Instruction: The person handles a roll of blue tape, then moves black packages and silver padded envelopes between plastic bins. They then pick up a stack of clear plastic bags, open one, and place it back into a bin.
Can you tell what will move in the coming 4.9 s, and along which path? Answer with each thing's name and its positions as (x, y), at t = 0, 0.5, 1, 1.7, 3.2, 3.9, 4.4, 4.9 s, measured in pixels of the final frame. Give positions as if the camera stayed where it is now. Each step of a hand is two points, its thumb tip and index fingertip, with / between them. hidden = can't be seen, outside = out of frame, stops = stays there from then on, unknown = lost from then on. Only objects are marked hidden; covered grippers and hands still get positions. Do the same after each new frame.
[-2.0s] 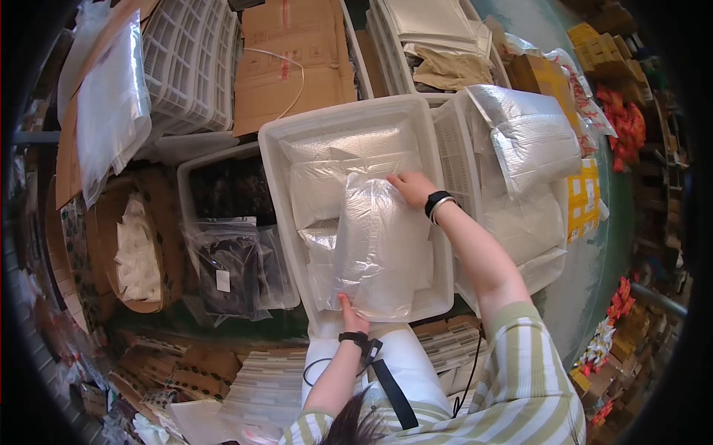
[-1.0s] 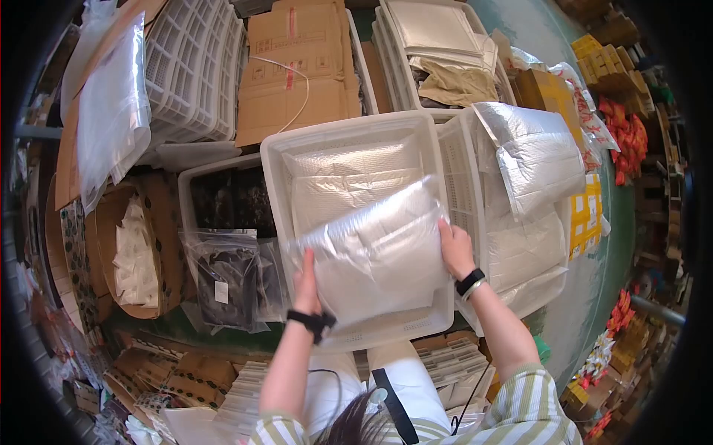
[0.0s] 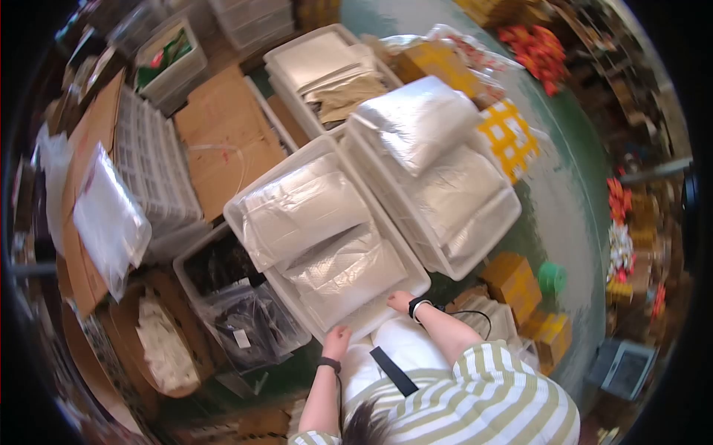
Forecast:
silver padded envelope: (417, 122) (417, 122) (423, 123) (412, 127) (459, 218) (463, 231) (354, 283) (342, 272)
left hand: (350, 331)/(346, 328) (292, 308)/(293, 304) (407, 166)/(396, 177) (409, 158)/(408, 168) (425, 228)/(425, 234) (405, 246)/(410, 248) (290, 304)/(299, 305) (315, 282)/(290, 280)
right hand: (388, 303)/(389, 299) (462, 207)/(457, 209) (495, 112)/(493, 111) (467, 116)/(465, 125) (495, 175)/(484, 185) (501, 192)/(489, 201) (375, 232)/(372, 242) (367, 257)/(374, 233)

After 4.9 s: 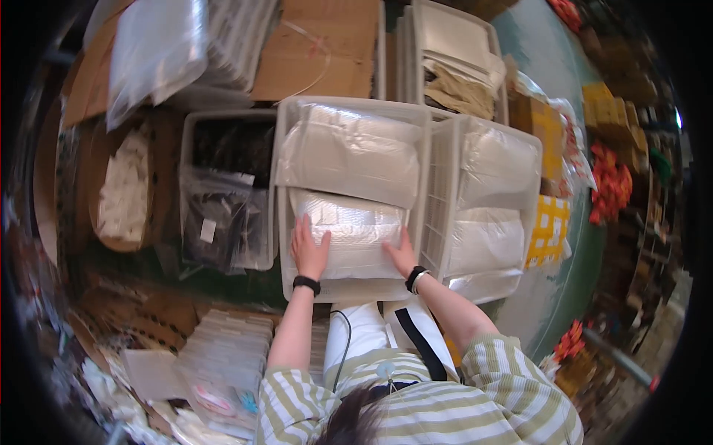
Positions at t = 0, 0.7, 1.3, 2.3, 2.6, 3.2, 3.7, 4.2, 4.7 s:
flat silver bubble mailers: (217, 99) (217, 99) (217, 99) (217, 99) (217, 99) (217, 99) (217, 99) (217, 99) (202, 107)
left hand: (328, 234)/(305, 215) (353, 277)/(339, 252) (318, 327)/(315, 324) (242, 341)/(243, 339) (222, 343)/(222, 343) (227, 356)/(230, 356) (176, 285)/(178, 285) (148, 206)/(139, 199) (155, 180)/(151, 174)
right hand: (385, 242)/(404, 225) (463, 296)/(466, 277) (460, 299)/(458, 285) (408, 292)/(413, 280) (323, 294)/(325, 270) (332, 269)/(335, 264) (239, 221)/(243, 217) (198, 164)/(205, 158) (194, 97)/(198, 87)

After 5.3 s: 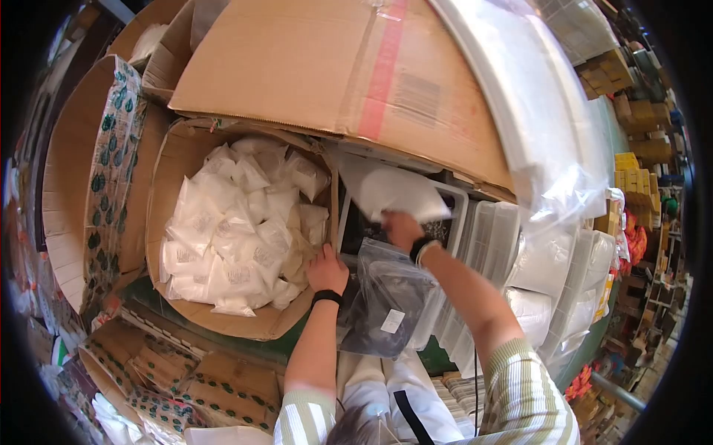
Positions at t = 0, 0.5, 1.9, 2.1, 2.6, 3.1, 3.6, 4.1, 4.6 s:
flat silver bubble mailers: (392, 191) (446, 344) (597, 373) (614, 364) (612, 378) (644, 323) (627, 324) (627, 253) (603, 205)
left hand: (338, 256)/(328, 248) (422, 353)/(416, 332) (587, 398)/(596, 381) (597, 391)/(602, 377) (607, 390)/(630, 377) (643, 350)/(643, 339) (631, 357)/(629, 344) (603, 304)/(599, 297) (586, 231)/(582, 220)
right hand: (389, 227)/(384, 220) (436, 401)/(429, 390) (601, 404)/(607, 393) (612, 407)/(615, 397) (610, 400)/(617, 395) (636, 351)/(638, 336) (618, 350)/(612, 346) (632, 281)/(630, 275) (611, 227)/(608, 223)

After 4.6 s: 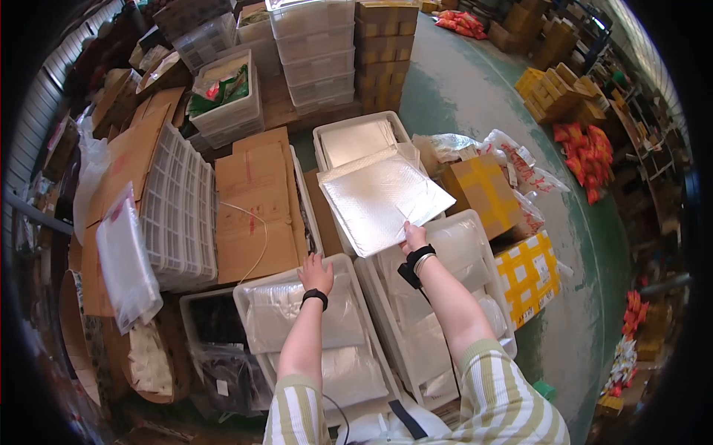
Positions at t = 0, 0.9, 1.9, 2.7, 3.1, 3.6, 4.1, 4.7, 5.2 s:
flat silver bubble mailers: (384, 201) (375, 163) (365, 155) stops
left hand: (330, 265)/(319, 257) (341, 248)/(334, 254) (343, 248)/(335, 254) (343, 248)/(333, 257) (373, 319)/(370, 310) (371, 391)/(370, 389) (364, 421)/(364, 418) outside (356, 437)/(356, 432)
right hand: (404, 220)/(402, 217) (388, 176)/(387, 177) (352, 189)/(360, 176) (382, 219)/(379, 217) (457, 376)/(459, 363) (458, 403)/(456, 399) (496, 396)/(492, 390) (474, 396)/(472, 392) (489, 381)/(486, 379)

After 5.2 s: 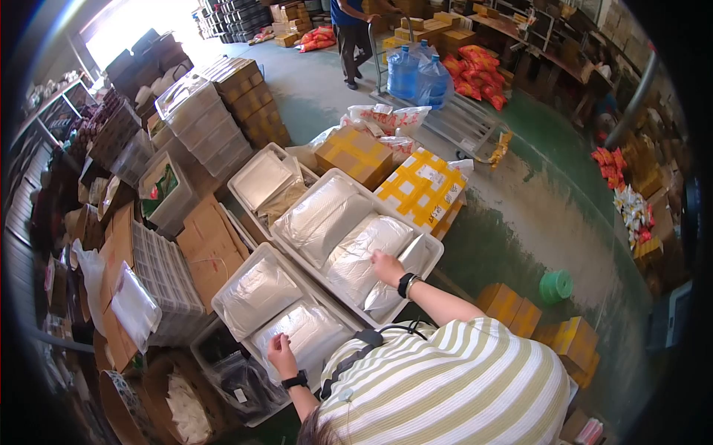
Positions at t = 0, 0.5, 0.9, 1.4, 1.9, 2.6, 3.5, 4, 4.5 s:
left hand: (282, 336)/(283, 334) (301, 308)/(302, 312) (277, 307)/(283, 323) (273, 315)/(278, 318) (319, 298)/(319, 302) (274, 342)/(276, 341) (262, 327)/(265, 326) (303, 403)/(307, 403) (321, 404)/(325, 404)
right hand: (374, 259)/(374, 260) (410, 272)/(412, 274) (407, 275)/(409, 280) (407, 267)/(407, 263) (425, 298)/(434, 285) (367, 271)/(370, 273) (406, 290)/(405, 293) (338, 307)/(333, 302) (356, 305)/(354, 303)

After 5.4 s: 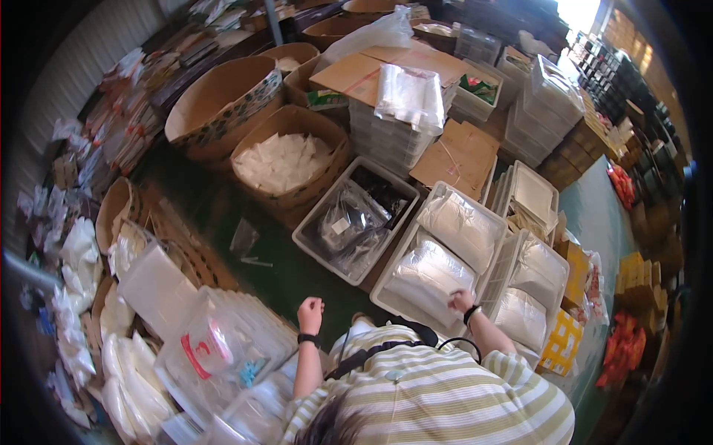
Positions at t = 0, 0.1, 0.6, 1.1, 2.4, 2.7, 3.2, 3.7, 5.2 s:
stack of clear plastic bags: (409, 97) (409, 97) (409, 97) (410, 95) (512, 221) (515, 205) (478, 242) (482, 244) (478, 239)
left hand: (320, 299)/(322, 302) (310, 297)/(313, 301) (297, 313)/(299, 316) (303, 322)/(303, 325) (504, 189)/(503, 183) (508, 183)/(507, 166) (458, 230)/(458, 221) (454, 220)/(452, 214) (448, 212)/(452, 205)
right hand: (454, 298)/(449, 296) (438, 257)/(436, 255) (445, 131)/(447, 137) (429, 114)/(429, 119) (556, 188)/(567, 165) (543, 279)/(557, 253) (496, 268)/(499, 262) (509, 269)/(512, 264) (509, 273)/(514, 276)

